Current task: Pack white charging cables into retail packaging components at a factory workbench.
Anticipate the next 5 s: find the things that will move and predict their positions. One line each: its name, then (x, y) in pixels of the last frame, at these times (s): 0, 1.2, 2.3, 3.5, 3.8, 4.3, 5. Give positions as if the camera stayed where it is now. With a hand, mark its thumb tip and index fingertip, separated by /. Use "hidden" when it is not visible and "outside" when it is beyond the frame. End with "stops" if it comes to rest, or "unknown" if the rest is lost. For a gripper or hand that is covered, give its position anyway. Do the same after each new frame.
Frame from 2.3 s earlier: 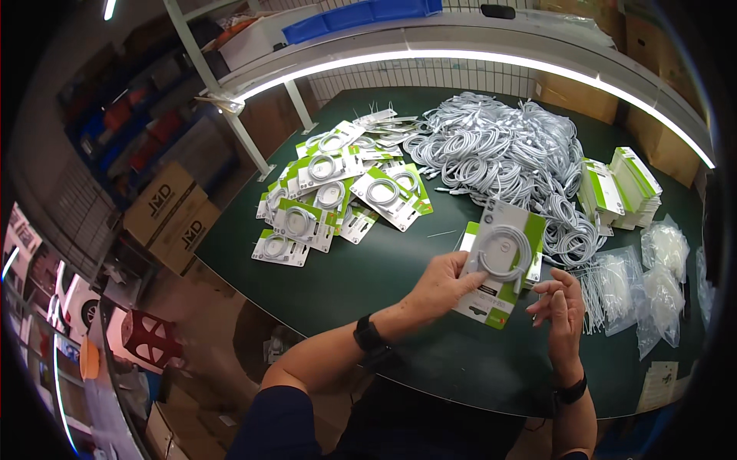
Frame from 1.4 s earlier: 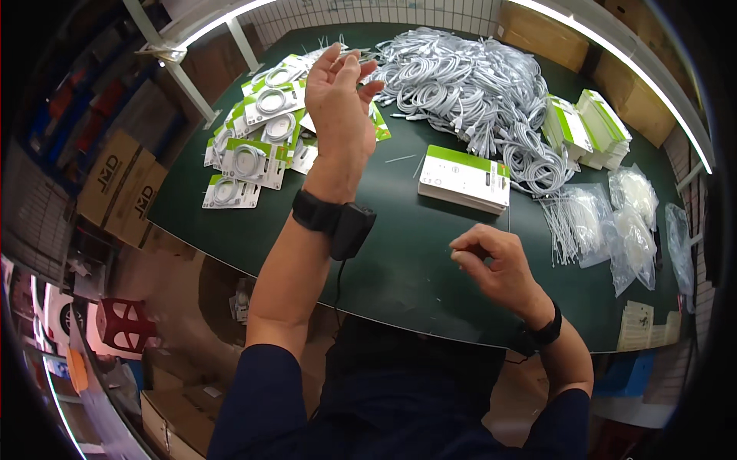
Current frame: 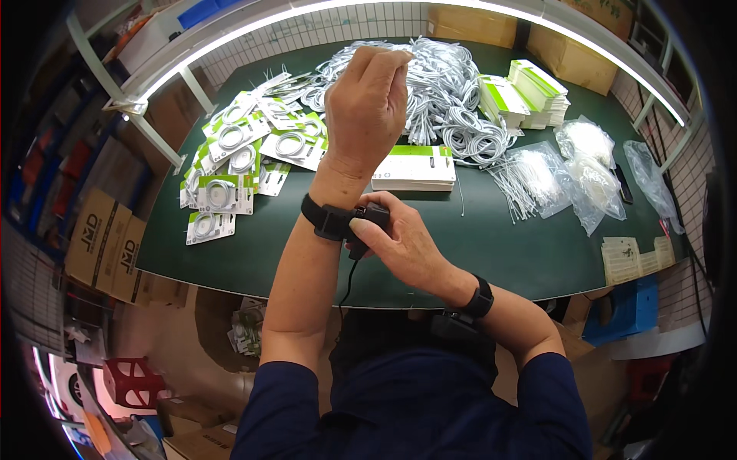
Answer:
left hand: (402, 69)/(409, 63) (472, 275)/(474, 269) (492, 262)/(491, 245) (399, 87)/(404, 75) (399, 87)/(403, 74) (407, 55)/(408, 49) (409, 55)/(414, 44)
right hand: (357, 224)/(352, 210) (411, 168)/(405, 176) (451, 135)/(455, 135) (465, 180)/(469, 181) (462, 184)/(466, 185) (466, 185)/(468, 186) (482, 191)/(482, 190)

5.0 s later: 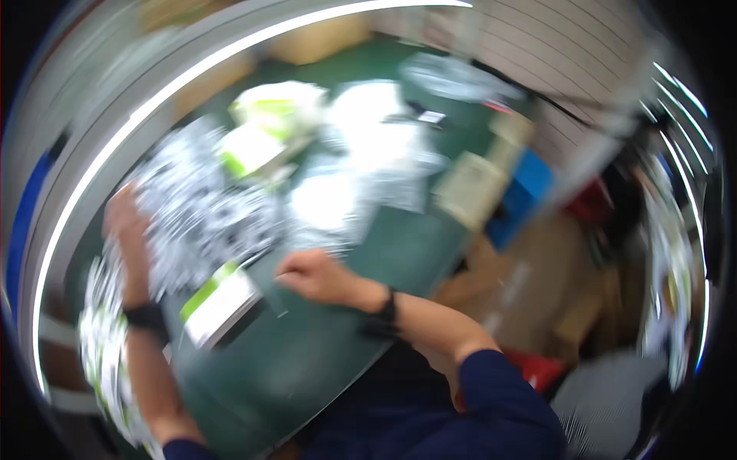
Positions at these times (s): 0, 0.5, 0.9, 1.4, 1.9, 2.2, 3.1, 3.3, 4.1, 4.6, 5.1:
coiled white charging cable: hidden (245, 257) (225, 307) (223, 312) (241, 270) (226, 282) (229, 324) (229, 329) (240, 322) (243, 338) (249, 349)
left hand: (141, 196)/(141, 176) (234, 293)/(226, 276) (239, 324)/(236, 310) (238, 328)/(237, 310) (229, 322)/(209, 306) (202, 316)/(214, 290) (186, 319)/(201, 323) (195, 315)/(202, 321) (209, 316)/(221, 299) (214, 327)/(232, 320) (245, 340)/(243, 324)
right hand: (287, 277)/(288, 273) (258, 257)/(246, 272) (255, 290)/(235, 292) (254, 305)/(236, 308) (250, 264)/(244, 265) (243, 270)/(235, 275) (242, 311)/(233, 313) (243, 311)/(231, 312) (245, 300)/(241, 313) (242, 312)/(235, 322) (249, 337)/(268, 350)

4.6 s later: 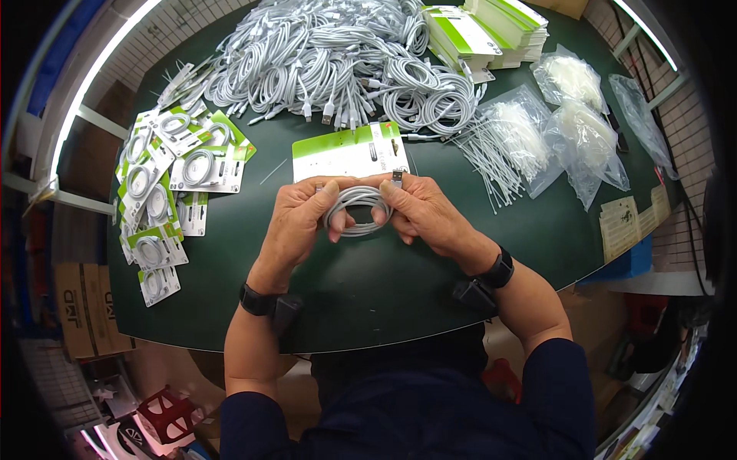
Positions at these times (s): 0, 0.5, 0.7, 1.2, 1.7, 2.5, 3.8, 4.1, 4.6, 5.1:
coiled white charging cable: (358, 212) (355, 227) (361, 230) (363, 225) (369, 191) (383, 167) (377, 209) (384, 198) (418, 150) (421, 143)
left hand: (332, 180)/(355, 184) (358, 215)/(364, 195) (366, 233)/(373, 201) (355, 223)/(354, 202) (352, 199)/(317, 138) (407, 210)/(412, 171) (369, 253)/(391, 242) (374, 243)/(397, 232) (349, 191)/(346, 139) (339, 183)/(337, 138)
right hand: (382, 182)/(358, 187) (368, 215)/(377, 239) (372, 221)/(383, 245) (368, 227)/(377, 250) (382, 188)/(382, 218) (402, 166)/(398, 141) (398, 249)/(388, 227) (404, 236)/(394, 217) (423, 190)/(418, 169) (424, 181)/(427, 166)

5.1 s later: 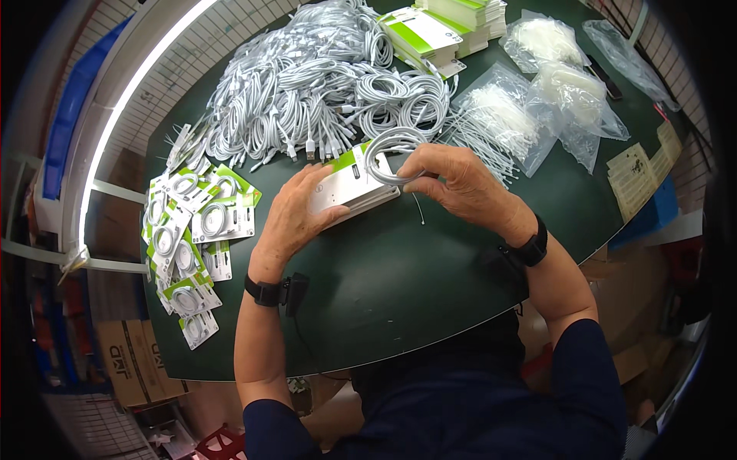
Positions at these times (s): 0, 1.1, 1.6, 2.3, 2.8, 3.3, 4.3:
coiled white charging cable: (396, 156) (362, 197) (359, 219) (359, 235) (356, 221) (352, 224) (357, 227)
green-white packaging card: (351, 183) (367, 240) (351, 264) (372, 236) (362, 230) stops
left hand: (338, 210)/(326, 169) (355, 248)/(352, 233) (357, 267)/(378, 258) (366, 259)/(375, 242) (354, 242)/(357, 219) (343, 229)/(345, 216) (347, 230)/(347, 217)
right hand: (409, 190)/(407, 176) (376, 227)/(371, 217) (380, 247)/(369, 241) (387, 261)/(376, 254) (377, 255)/(368, 246) (373, 250)/(358, 243) (378, 252)/(360, 246)

